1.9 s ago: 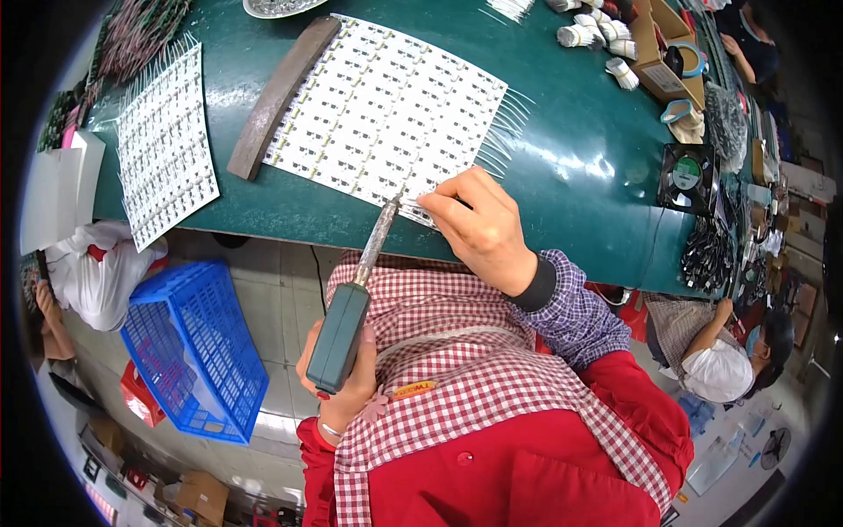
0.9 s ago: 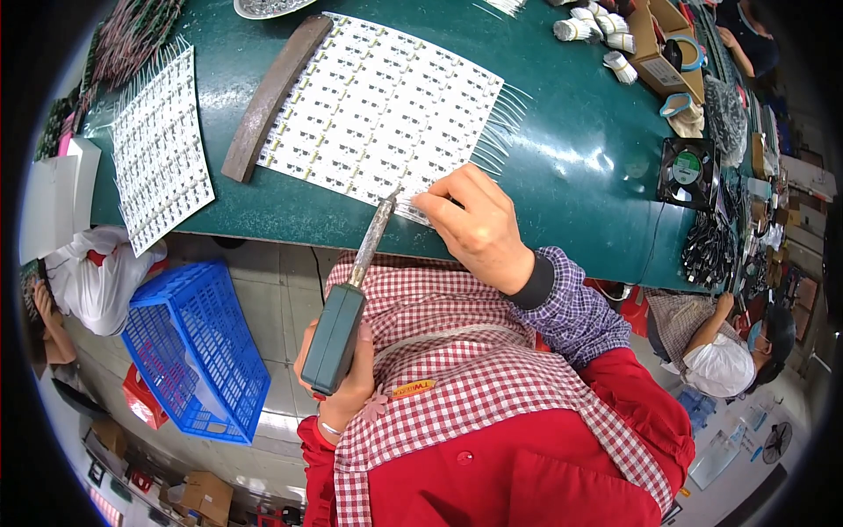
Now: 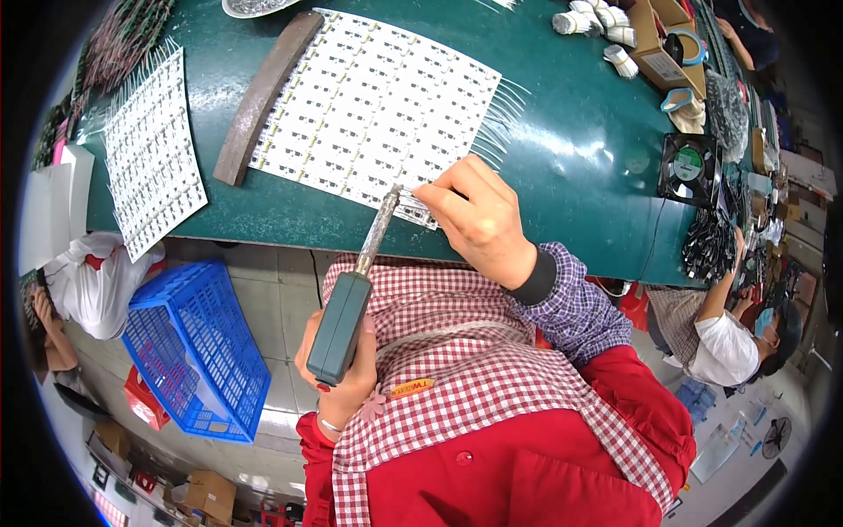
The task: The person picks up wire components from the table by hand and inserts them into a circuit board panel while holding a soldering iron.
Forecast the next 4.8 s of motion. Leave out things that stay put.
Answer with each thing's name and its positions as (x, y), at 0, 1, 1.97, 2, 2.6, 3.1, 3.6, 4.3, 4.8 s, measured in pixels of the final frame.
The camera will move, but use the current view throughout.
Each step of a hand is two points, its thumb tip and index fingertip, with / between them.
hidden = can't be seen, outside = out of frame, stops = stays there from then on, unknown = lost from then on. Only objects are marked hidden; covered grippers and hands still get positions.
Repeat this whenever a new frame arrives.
green soldering gun: (346, 302) (344, 299) (339, 297) (339, 297) (351, 286) (341, 292) (338, 284) (352, 275) (339, 285)
small bunch of short white wires: (408, 192) (415, 183) (419, 177) (419, 177) (416, 175) (416, 175) (418, 166) stops
left hand: (364, 323)/(353, 311) (362, 319)/(347, 303) (360, 316)/(343, 301) (360, 316)/(344, 300) (364, 311)/(353, 300) (364, 312)/(345, 296) (361, 304)/(344, 288) (369, 301)/(354, 283) (364, 304)/(347, 288)
right hand: (432, 203)/(426, 194) (434, 192)/(429, 184) (437, 187)/(433, 178) (438, 183)/(433, 175) (436, 185)/(433, 177) (436, 182)/(432, 174) (439, 176)/(438, 167) (428, 171)/(432, 167) (430, 168)/(434, 164)

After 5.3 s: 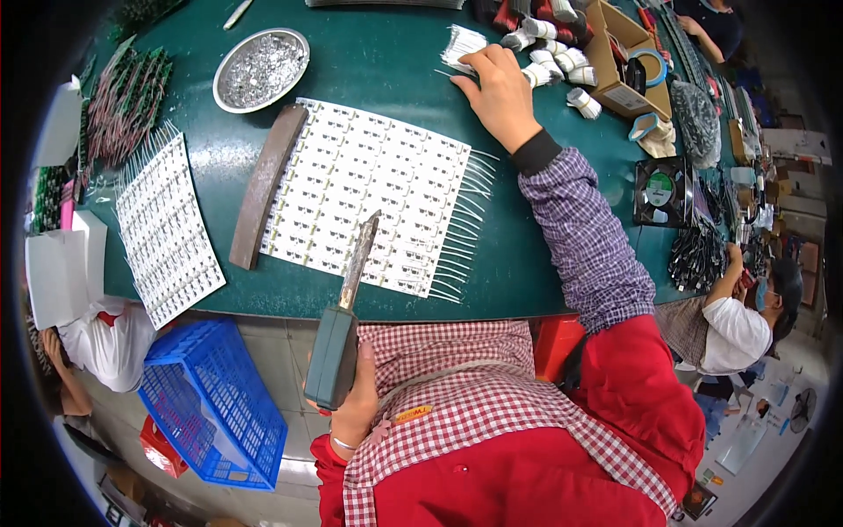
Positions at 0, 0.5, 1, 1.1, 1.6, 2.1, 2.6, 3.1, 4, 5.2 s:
green soldering gun: (337, 331) (333, 331) (343, 341) (347, 340) (358, 337) (347, 345) (347, 341) (354, 331) (348, 338) (358, 323)
small bunch of short white wires: hidden (455, 72) (412, 237) (411, 238) (410, 236) (410, 235) (412, 227) (410, 228) (410, 230) (414, 221)
left hand: (368, 347)/(343, 336) (360, 349)/(339, 330) (369, 361)/(345, 342) (371, 356)/(354, 347) (374, 358)/(363, 348) (369, 362)/(352, 347) (369, 358)/(354, 344) (371, 351)/(359, 341) (370, 355)/(350, 338) (376, 344)/(363, 333)
right hand: (459, 76)/(464, 66) (465, 78)/(471, 76) (430, 241)/(424, 233) (430, 242)/(424, 235) (430, 242)/(423, 232) (431, 243)/(423, 233) (432, 235)/(427, 228) (429, 237)/(423, 230) (433, 240)/(425, 232) (433, 229)/(427, 222)

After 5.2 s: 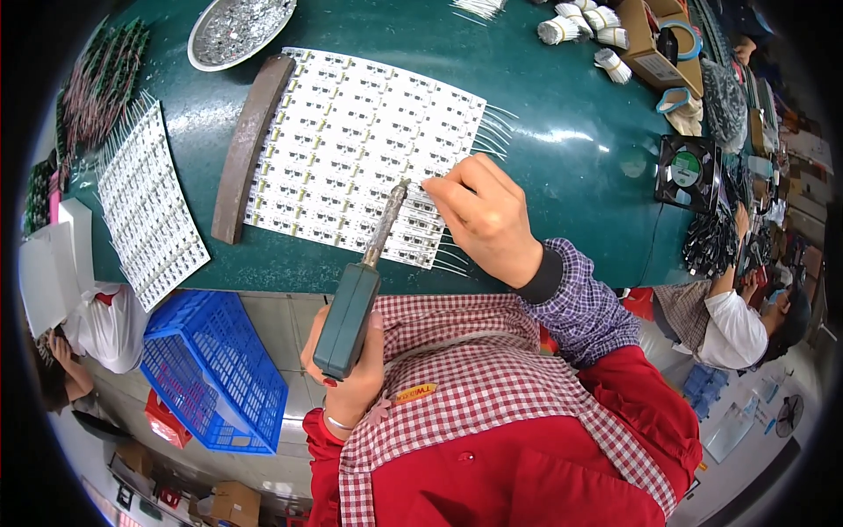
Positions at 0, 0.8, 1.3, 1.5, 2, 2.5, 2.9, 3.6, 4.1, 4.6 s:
green soldering gun: (354, 295) (120, 506) (275, 291) (321, 290) (338, 283) (329, 287) (329, 286) (344, 275) (334, 284) (339, 281)
small bunch of short white wires: (418, 183) (418, 185) (420, 172) (417, 174) (414, 175) (412, 176) (419, 169) stops

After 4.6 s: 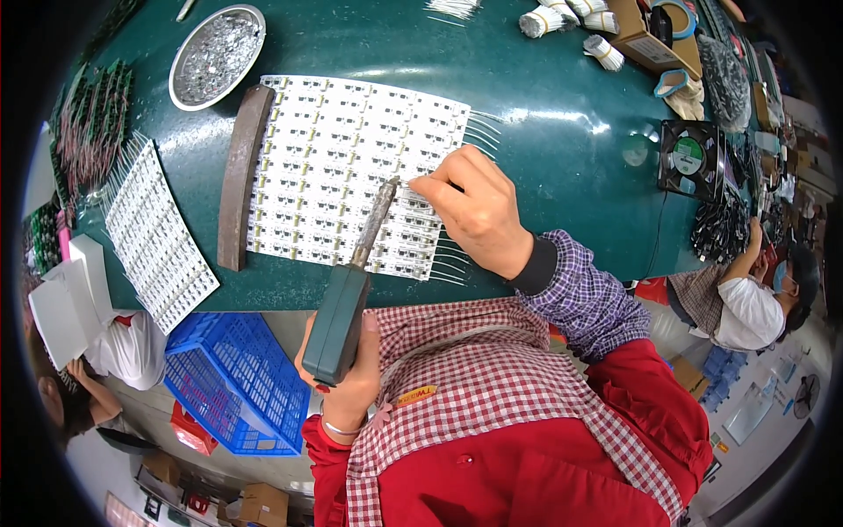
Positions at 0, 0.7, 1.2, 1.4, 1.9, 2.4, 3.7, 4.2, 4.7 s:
green soldering gun: (344, 296) (341, 289) (349, 283) (341, 290) (341, 289) (348, 279) (343, 274) (350, 268) (340, 275)
small bunch of short white wires: (408, 178) (410, 172) (409, 174) (408, 174) (413, 169) (412, 168) (416, 157) stops
left hand: (367, 318)/(353, 307) (367, 313)/(353, 303) (369, 311)/(353, 294) (367, 316)/(349, 300) (367, 312)/(347, 297) (369, 306)/(353, 289) (367, 298)/(350, 285) (370, 296)/(354, 278) (369, 299)/(345, 281)

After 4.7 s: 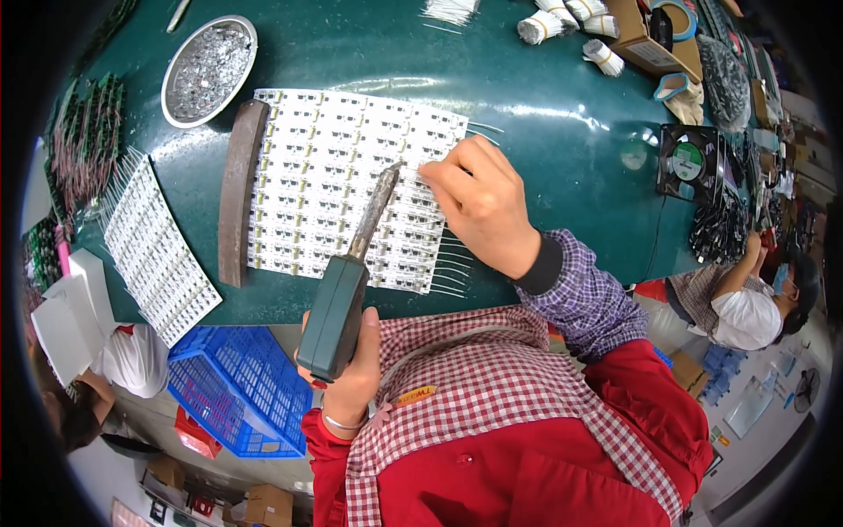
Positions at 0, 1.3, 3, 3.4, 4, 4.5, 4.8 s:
green soldering gun: (341, 289) (342, 285) (329, 270) (329, 270) (342, 265) (352, 265) (343, 274)
small bunch of short white wires: hidden hidden hidden (451, 24) (419, 157) stops
left hand: (370, 311)/(346, 294) (369, 310)/(347, 292) (362, 295)/(343, 281) (362, 292)/(342, 279) (371, 290)/(350, 278) (373, 292)/(358, 279) (370, 296)/(355, 286)
right hand: (439, 180)/(431, 176) (426, 169)/(428, 170) (444, 26)/(448, 18) (463, 32)/(461, 26) (441, 167)/(435, 157) stops

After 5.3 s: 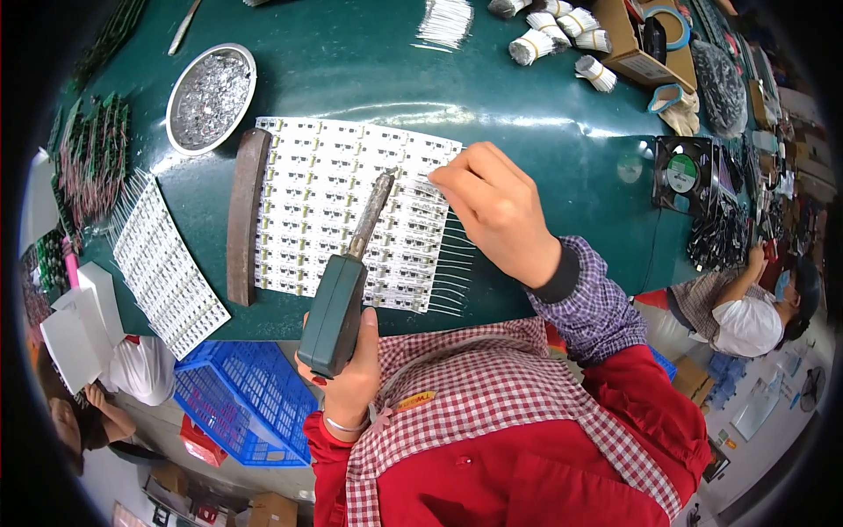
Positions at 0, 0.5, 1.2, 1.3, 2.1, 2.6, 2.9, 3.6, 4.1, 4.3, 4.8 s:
green soldering gun: (341, 289) (352, 278) (347, 285) (347, 285) (341, 289) (335, 280) (348, 274) (346, 271) (344, 271) (347, 265) (352, 260)
small bunch of short white wires: (424, 178) (415, 173) (414, 174) (414, 173) (414, 173) (423, 166) (417, 163) (416, 163) (425, 159) (420, 156) (418, 156)
left hand: (369, 310)/(352, 302) (376, 307)/(359, 295) (372, 308)/(355, 297) (372, 307)/(355, 297) (373, 311)/(353, 300) (366, 308)/(337, 283) (374, 300)/(357, 290) (375, 298)/(357, 287) (373, 299)/(355, 290) (374, 295)/(356, 283) (379, 289)/(362, 281)
right hand: (452, 189)/(443, 180) (441, 186)/(431, 177) (440, 187)/(430, 176) (440, 186)/(430, 177) (441, 186)/(431, 177) (450, 184)/(441, 173) (442, 178)/(432, 169) (443, 178)/(433, 169) (452, 176)/(443, 166) (445, 172)/(438, 163) (443, 168)/(436, 161)

